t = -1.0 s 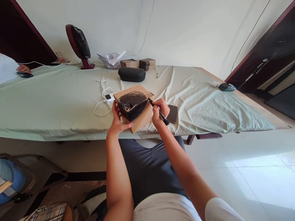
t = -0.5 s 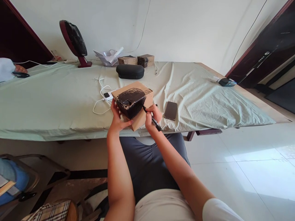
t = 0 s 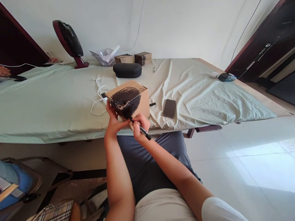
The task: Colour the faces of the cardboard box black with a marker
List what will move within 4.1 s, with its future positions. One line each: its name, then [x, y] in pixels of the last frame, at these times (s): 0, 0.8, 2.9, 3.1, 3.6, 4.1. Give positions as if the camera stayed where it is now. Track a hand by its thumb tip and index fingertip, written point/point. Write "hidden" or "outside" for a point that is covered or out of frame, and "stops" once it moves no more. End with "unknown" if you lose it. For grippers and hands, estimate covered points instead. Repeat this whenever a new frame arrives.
cardboard box partly coloured black: [129, 103] [129, 102] [138, 93] stops
black marker pen: [142, 130] [141, 130] [149, 115] [146, 115] [162, 112] [161, 111]
left hand: [132, 121]/[109, 99] [133, 123]/[110, 99] [140, 111]/[115, 90] [137, 112]/[113, 92] [135, 105]/[116, 90] [130, 105]/[120, 94]
right hand: [135, 122]/[132, 123] [135, 123]/[133, 124] [142, 112]/[142, 108] [139, 112]/[139, 110] [156, 107]/[155, 107] [158, 107]/[158, 107]

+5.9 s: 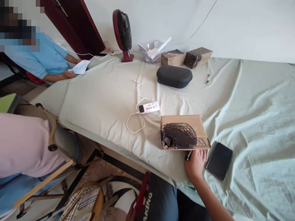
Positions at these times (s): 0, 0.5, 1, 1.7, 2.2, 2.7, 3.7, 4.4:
cardboard box partly coloured black: [183, 132] [183, 132] [183, 132] [183, 132] [183, 132] [183, 132] [187, 130] [177, 122]
black marker pen: [189, 155] [187, 153] [189, 152] [191, 151] [192, 153] [194, 153] [247, 149] [215, 144]
right hand: [189, 154]/[189, 147] [190, 156]/[192, 144] [191, 157]/[192, 144] [193, 157]/[193, 144] [192, 156]/[194, 144] [193, 154]/[195, 143] [246, 141]/[237, 137] [215, 149]/[215, 145]

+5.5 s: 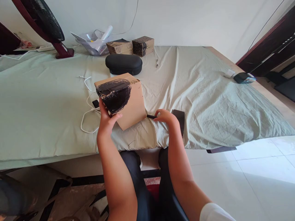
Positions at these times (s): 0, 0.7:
black marker pen: [157, 117] [158, 111]
small black marker cap: [150, 117] [155, 102]
left hand: [123, 114]/[107, 95] [129, 112]/[108, 92]
right hand: [155, 121]/[154, 118] [172, 111]/[181, 105]

